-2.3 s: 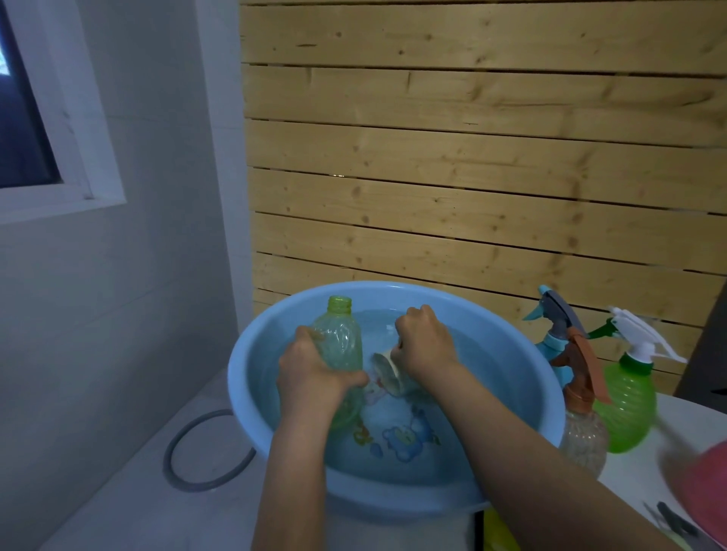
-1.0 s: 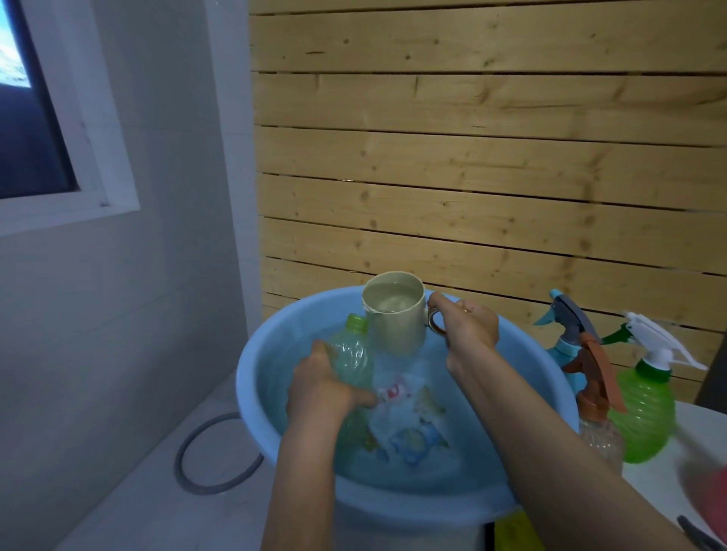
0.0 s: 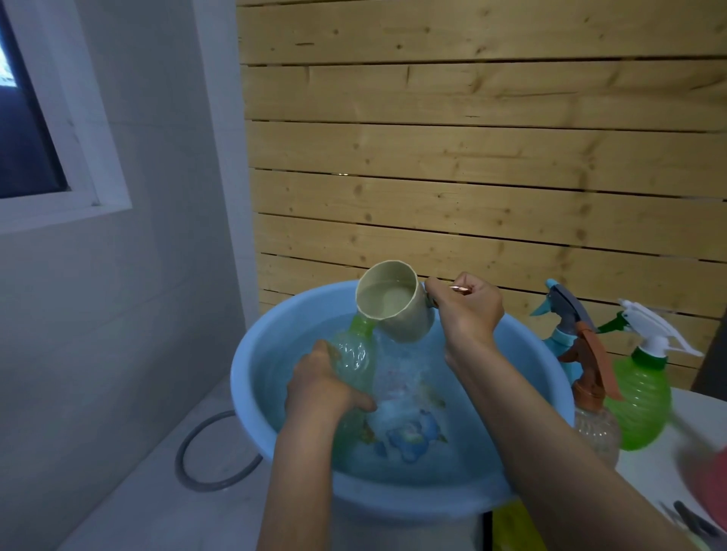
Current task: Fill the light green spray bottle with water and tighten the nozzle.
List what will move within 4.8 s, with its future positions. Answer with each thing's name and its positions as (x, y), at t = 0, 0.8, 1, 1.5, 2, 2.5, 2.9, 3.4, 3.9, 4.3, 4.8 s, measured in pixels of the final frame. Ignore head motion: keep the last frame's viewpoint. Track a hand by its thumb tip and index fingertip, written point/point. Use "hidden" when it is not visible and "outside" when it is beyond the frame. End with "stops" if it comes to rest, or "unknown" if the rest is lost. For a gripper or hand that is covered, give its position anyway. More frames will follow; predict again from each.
beige mug with metal ring handle: (395, 301) (396, 296) (395, 294) (393, 292) (392, 291) (390, 288) (390, 286) (386, 278) (376, 272) (390, 290) (406, 364)
right hand: (430, 287)/(455, 299) (429, 278)/(453, 294) (427, 276)/(447, 291) (428, 272)/(447, 292) (425, 267)/(445, 289) (420, 266)/(442, 290) (418, 265)/(440, 290) (412, 262)/(433, 290) (401, 265)/(418, 295) (408, 279)/(418, 298) (423, 326)/(426, 330)

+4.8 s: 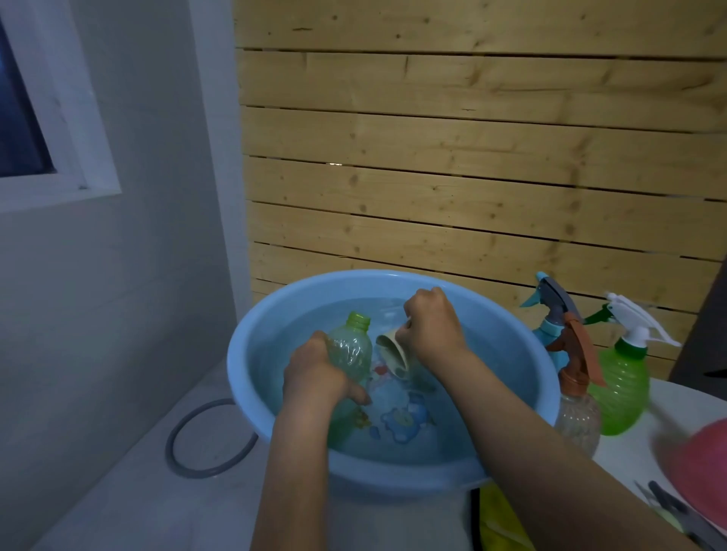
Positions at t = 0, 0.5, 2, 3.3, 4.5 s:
light green translucent bottle: (346, 370) (345, 371) (346, 376) (343, 361) (336, 323)
beige mug with metal ring handle: (400, 352) (396, 343) (390, 281) (399, 304) (374, 372)
left hand: (370, 398)/(331, 346) (367, 397)/(333, 350) (364, 405)/(332, 352) (372, 380)/(336, 337) (379, 331)/(327, 288)
right hand: (417, 316)/(420, 319) (423, 326)/(440, 327) (424, 265)/(451, 288) (430, 273)/(453, 301) (377, 335)/(385, 356)

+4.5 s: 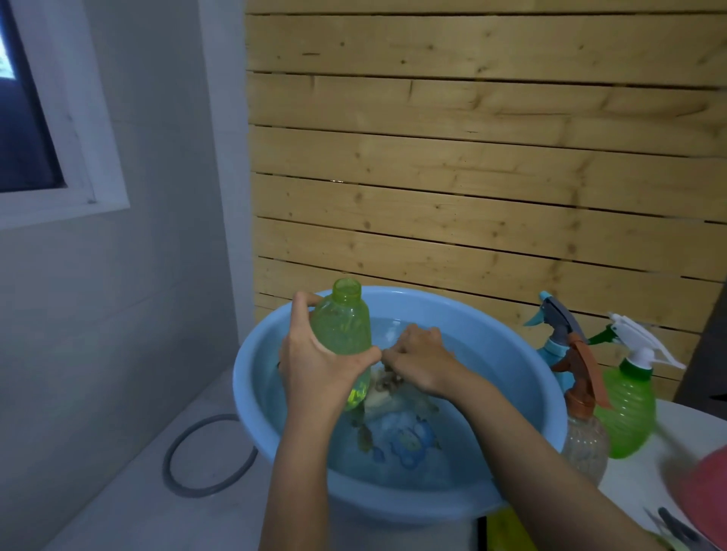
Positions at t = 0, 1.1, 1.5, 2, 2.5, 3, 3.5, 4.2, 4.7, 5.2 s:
light green translucent bottle: (343, 342) (354, 335) (353, 332) (342, 335) (375, 340) (439, 334) (501, 355) (511, 366) (496, 364) (488, 364)
beige mug with metal ring handle: (379, 392) (327, 409) stops
gray and light green spray nozzle with tube: (685, 532) (685, 532) (685, 532) (685, 532) (685, 532) (685, 532) (685, 532) outside outside (723, 500)
left hand: (386, 350)/(334, 307) (413, 337)/(354, 287) (398, 346)/(359, 306) (380, 348)/(348, 313) (410, 359)/(376, 317) (481, 353)/(439, 315) (560, 380)/(502, 318) (559, 398)/(514, 331) (552, 396)/(498, 329) (538, 390)/(488, 330)
right hand: (381, 353)/(390, 375) (355, 387)/(343, 352) (348, 388)/(337, 345) (345, 399)/(337, 324) (403, 381)/(394, 343) (474, 369)/(461, 332) (585, 408)/(546, 351) outside/(650, 526) (663, 540)/(631, 524) (699, 524)/(664, 497)

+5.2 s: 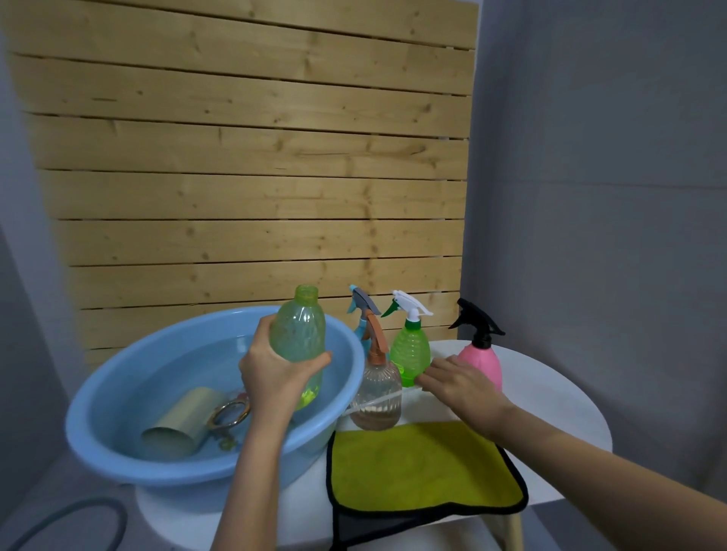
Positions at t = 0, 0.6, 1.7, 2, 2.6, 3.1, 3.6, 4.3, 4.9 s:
light green translucent bottle: (298, 344) (263, 349) (190, 361) (195, 359) (196, 369) (202, 368) (204, 370) (195, 372) (195, 375)
gray and light green spray nozzle with tube: (449, 383) (384, 372) (288, 310) (323, 297) (335, 291) (335, 279) (266, 236) (201, 281) (196, 294)
left hand: (331, 351)/(294, 321) (299, 353)/(257, 326) (230, 364)/(184, 342) (231, 369)/(189, 347) (236, 374)/(190, 353) (236, 379)/(196, 354) (242, 378)/(198, 355) (232, 373)/(188, 352) (230, 373)/(187, 349)
right hand: (443, 402)/(422, 394) (369, 323)/(359, 306) (265, 297)/(257, 297) (272, 288)/(260, 295) (311, 278)/(298, 283) (303, 278)/(289, 284) (236, 276)/(229, 299) (172, 315)/(163, 318) (189, 317)/(188, 276)

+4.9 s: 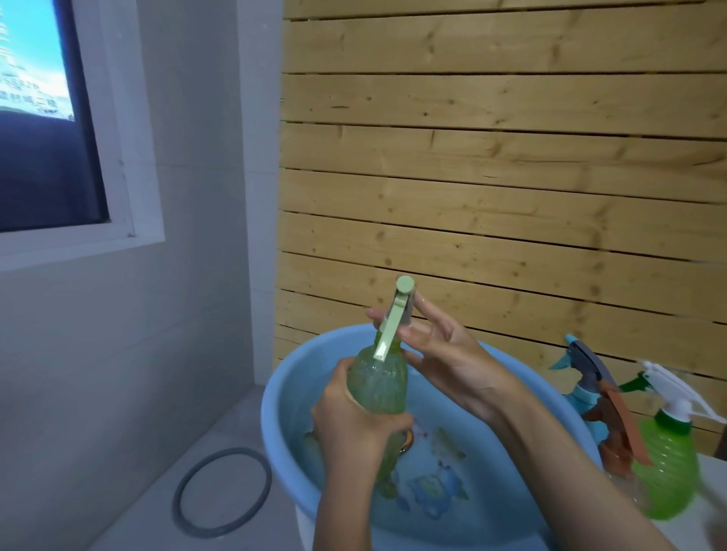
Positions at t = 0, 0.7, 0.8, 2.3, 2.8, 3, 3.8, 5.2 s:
gray and light green spray nozzle with tube: (400, 309) (381, 301) (381, 300) (385, 293) (389, 296) (399, 298) (386, 298) (394, 301)
right hand: (391, 336)/(392, 285) (374, 346)/(372, 331) (372, 348)/(378, 326) (381, 345)/(393, 324) (382, 336)/(378, 327) (375, 346)/(384, 324) (375, 343)/(365, 331) (368, 350)/(397, 331)

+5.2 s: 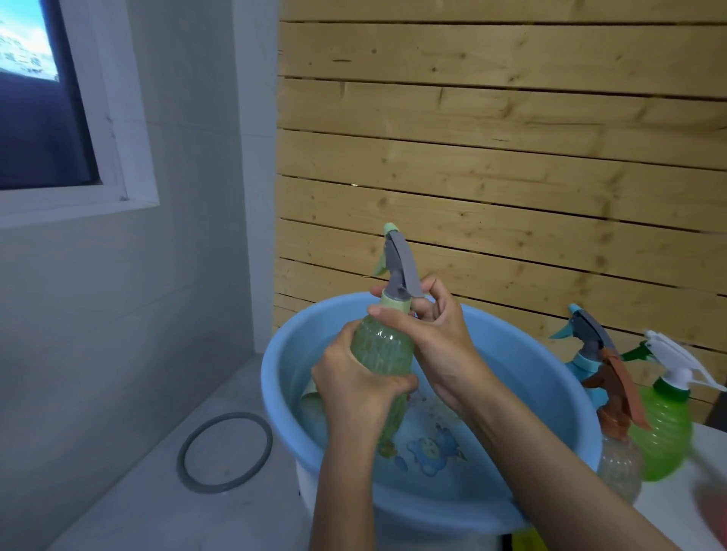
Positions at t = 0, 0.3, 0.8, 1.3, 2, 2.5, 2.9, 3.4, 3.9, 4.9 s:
light green translucent bottle: (382, 369) (380, 371) (379, 371) (379, 371) (367, 370) (442, 351) (619, 322) outside outside (719, 507)
gray and light green spray nozzle with tube: (398, 264) (394, 264) (396, 269) (394, 268) (383, 272) (470, 235) (673, 164) outside outside outside
left hand: (420, 374)/(382, 324) (420, 374)/(383, 329) (421, 372)/(382, 327) (418, 371)/(379, 326) (398, 369)/(361, 330) (491, 356)/(435, 284) (505, 373)/(466, 301) (472, 356)/(451, 296) (516, 375)/(515, 309) (548, 392)/(559, 321)
right hand: (370, 312)/(400, 294) (386, 298)/(372, 283) (376, 307)/(372, 284) (380, 295)/(366, 284) (354, 286)/(366, 304) (446, 246)/(444, 259) (638, 176)/(618, 193) outside (717, 410)/(710, 406) outside

